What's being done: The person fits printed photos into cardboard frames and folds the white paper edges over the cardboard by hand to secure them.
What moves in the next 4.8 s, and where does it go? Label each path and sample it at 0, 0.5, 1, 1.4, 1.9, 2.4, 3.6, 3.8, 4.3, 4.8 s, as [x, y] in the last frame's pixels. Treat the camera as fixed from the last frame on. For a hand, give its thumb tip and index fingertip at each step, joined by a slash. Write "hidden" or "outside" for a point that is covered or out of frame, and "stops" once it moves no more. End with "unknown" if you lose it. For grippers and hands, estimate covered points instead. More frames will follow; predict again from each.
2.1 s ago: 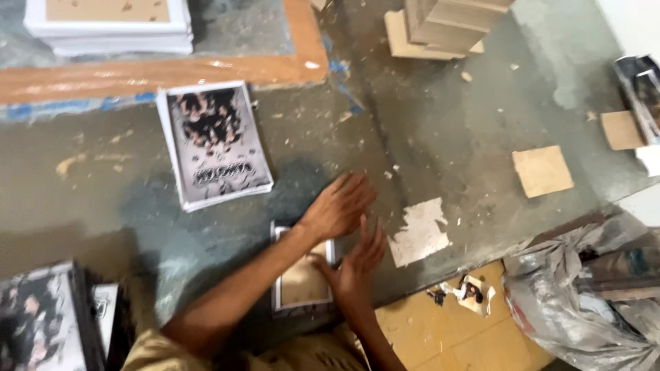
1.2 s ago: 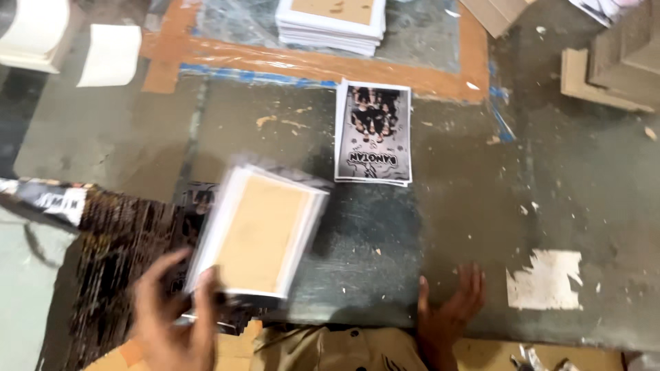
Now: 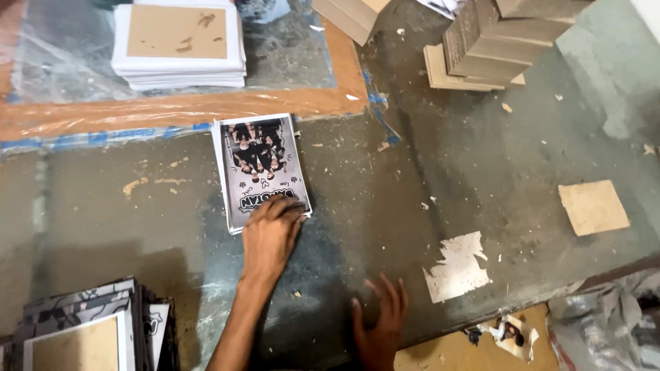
cardboard panel with Bangtan photo print and white edges: [263, 171] [263, 171] [263, 171] [263, 171] [263, 171] [263, 171] [329, 255] [347, 285] [373, 302] [379, 268]
left hand: [299, 221]/[299, 210] [293, 220]/[296, 208] [294, 219]/[295, 210] [291, 215]/[291, 208] [295, 220]/[295, 213] [293, 214]/[290, 205] [301, 232]/[306, 231] [320, 245]/[323, 244] [363, 300]/[381, 276] [362, 253]/[384, 234]
right hand: [356, 301]/[369, 283] [327, 212]/[331, 198] [329, 207]/[330, 196] [329, 209]/[330, 199] [327, 210]/[328, 200] [327, 212]/[328, 201] [366, 274]/[382, 236] [389, 307]/[391, 293] [411, 305]/[415, 282] [403, 258]/[399, 238]

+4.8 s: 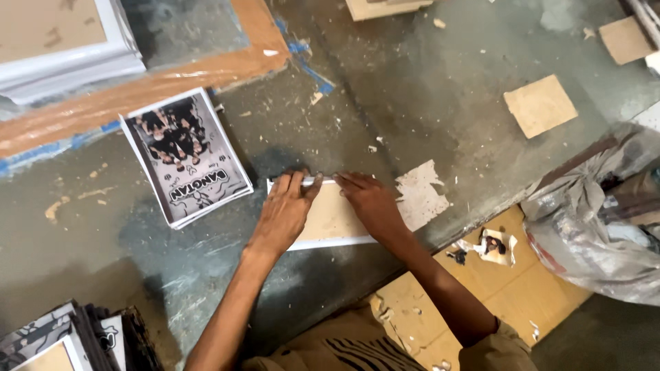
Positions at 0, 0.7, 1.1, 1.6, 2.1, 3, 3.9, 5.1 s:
cardboard panel with Bangtan photo print and white edges: [330, 213] [339, 196] [346, 189] [338, 207] [324, 239] [334, 219] [339, 220] [340, 219]
left hand: [301, 202]/[319, 177] [280, 209]/[264, 188] [337, 177]/[341, 141] [340, 188]/[334, 191] [316, 222]/[334, 182] [263, 235]/[261, 208] [352, 238]/[329, 192] [328, 234]/[318, 211]
right hand: [347, 196]/[338, 178] [349, 206]/[385, 174] [347, 201]/[403, 173] [352, 214]/[407, 179] [362, 232]/[363, 219] [364, 217]/[392, 178] [341, 247]/[360, 202] [342, 243]/[376, 205]

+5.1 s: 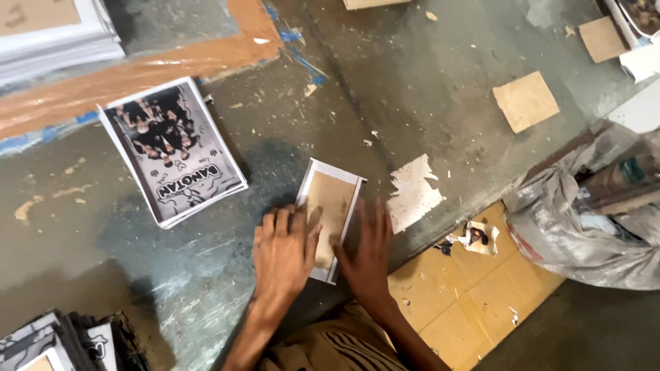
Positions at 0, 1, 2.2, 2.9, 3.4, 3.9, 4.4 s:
cardboard panel with Bangtan photo print and white edges: [328, 220] [312, 224] stops
left hand: [316, 234]/[304, 211] [299, 306]/[286, 284] [280, 310]/[278, 301] [283, 311]/[279, 309] [286, 314]/[282, 319] stops
right hand: [330, 244]/[364, 204] [290, 288]/[277, 299] [280, 292]/[284, 318] [283, 294]/[284, 317] [281, 295]/[287, 318] [276, 294]/[284, 319] [280, 291]/[287, 324]

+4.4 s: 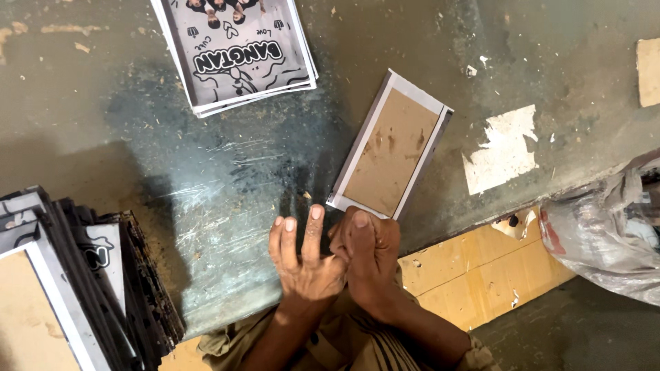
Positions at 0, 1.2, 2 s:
left hand: [343, 239]/[333, 240] [301, 269]/[307, 241] [278, 254]/[293, 256]
right hand: [364, 215]/[352, 252] [334, 239]/[349, 219] [294, 262]/[334, 274]

